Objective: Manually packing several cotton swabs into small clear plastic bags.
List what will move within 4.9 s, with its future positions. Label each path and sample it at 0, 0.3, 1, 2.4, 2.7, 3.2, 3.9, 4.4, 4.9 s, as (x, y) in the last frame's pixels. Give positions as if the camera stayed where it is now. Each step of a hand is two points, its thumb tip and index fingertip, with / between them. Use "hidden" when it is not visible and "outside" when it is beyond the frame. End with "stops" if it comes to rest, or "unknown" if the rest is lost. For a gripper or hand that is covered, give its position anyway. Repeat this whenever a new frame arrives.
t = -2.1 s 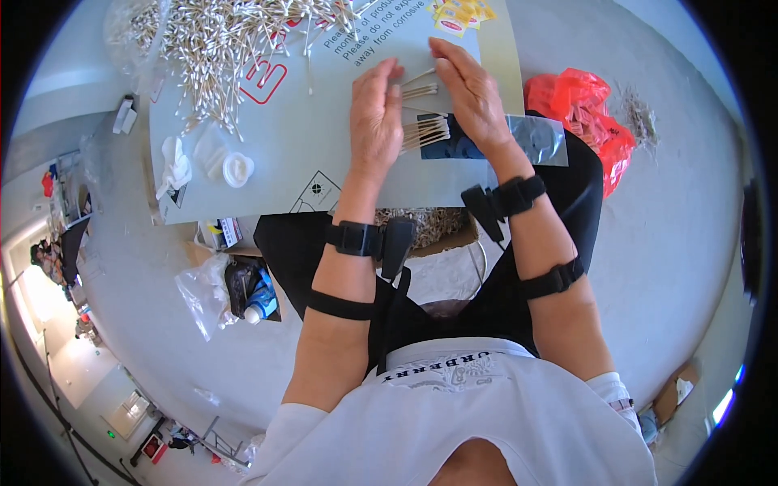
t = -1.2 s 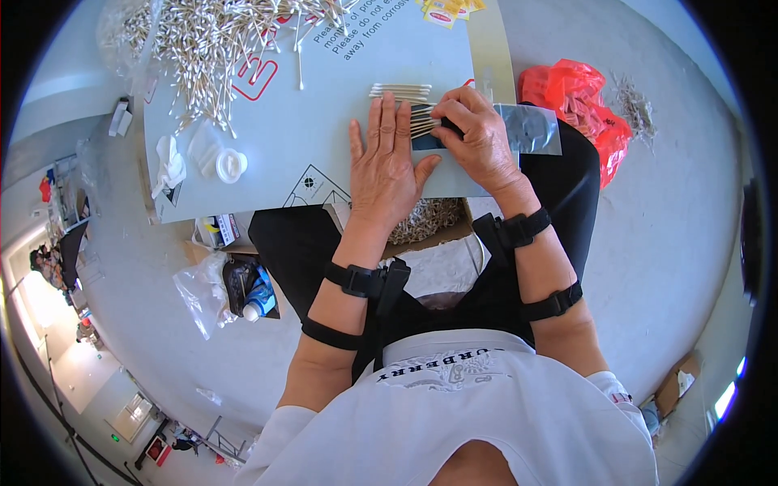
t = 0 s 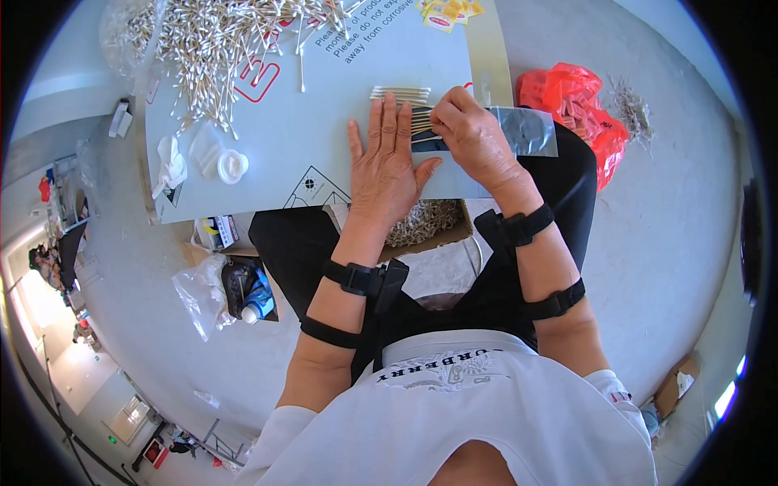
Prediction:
bunch of cotton swabs: (416, 122) (415, 123) (414, 124) (424, 127) (424, 131) (425, 131) (424, 139) (424, 138) (458, 124)
right hand: (441, 125)/(440, 121) (442, 127)/(442, 123) (440, 133)/(440, 127) (446, 98)/(442, 76) (455, 103)/(452, 82) (453, 124)/(444, 92) (456, 160)/(448, 107) (461, 126)/(466, 94) (487, 104)/(483, 84)

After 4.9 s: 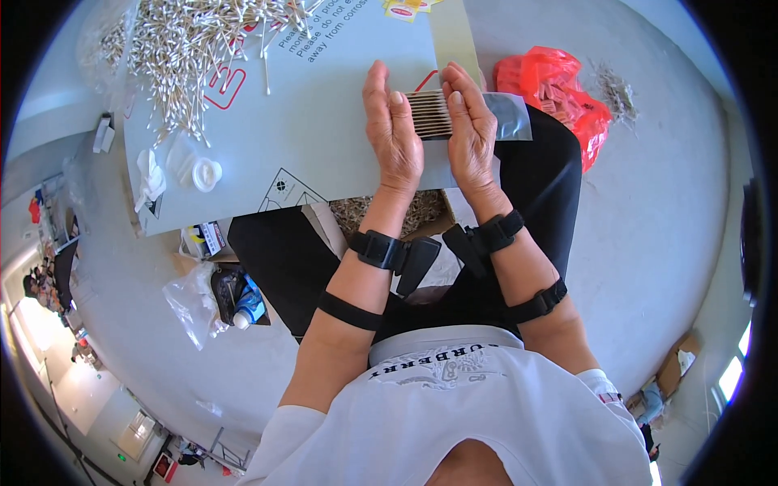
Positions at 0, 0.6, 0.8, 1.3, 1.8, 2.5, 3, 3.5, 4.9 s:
bunch of cotton swabs: (428, 114) (430, 117) (430, 114) (432, 111) (434, 109) (450, 112) (453, 114) hidden (446, 116)
small clear plastic bag: (504, 117) (504, 117) (474, 114) (477, 107) (479, 104) (478, 111) (495, 110) (477, 113) (473, 114)
left hand: (398, 93)/(381, 65) (447, 153)/(422, 93) (448, 152)/(423, 94) (453, 145)/(428, 90) (456, 140)/(425, 87) (469, 145)/(446, 93) (457, 132)/(427, 80) unknown
right hand: (456, 92)/(451, 71) (449, 135)/(441, 102) (473, 111)/(478, 100) (461, 107)/(465, 109) (472, 101)/(483, 100) (464, 105)/(475, 103) (515, 89)/(525, 85) (480, 97)/(477, 98) (465, 136)/(458, 89)

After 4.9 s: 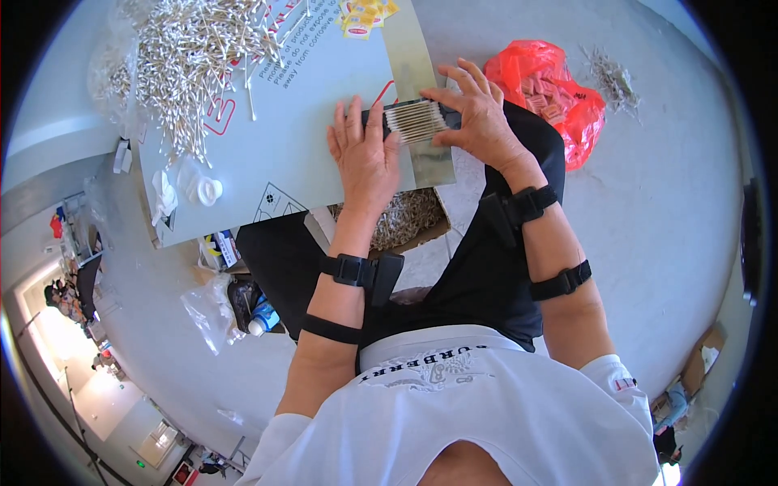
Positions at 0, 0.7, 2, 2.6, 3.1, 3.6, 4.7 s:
bunch of cotton swabs: (415, 122) (417, 122) (425, 115) stops
left hand: (397, 134)/(377, 104) (376, 108)/(380, 103) (441, 142)/(416, 88) (418, 107)/(389, 73) unknown
right hand: (438, 138)/(424, 93) (446, 90)/(454, 92) (459, 98)/(453, 106) (455, 94)/(447, 105) (456, 119)/(460, 125) (462, 90)/(453, 102) (453, 91)/(445, 101)

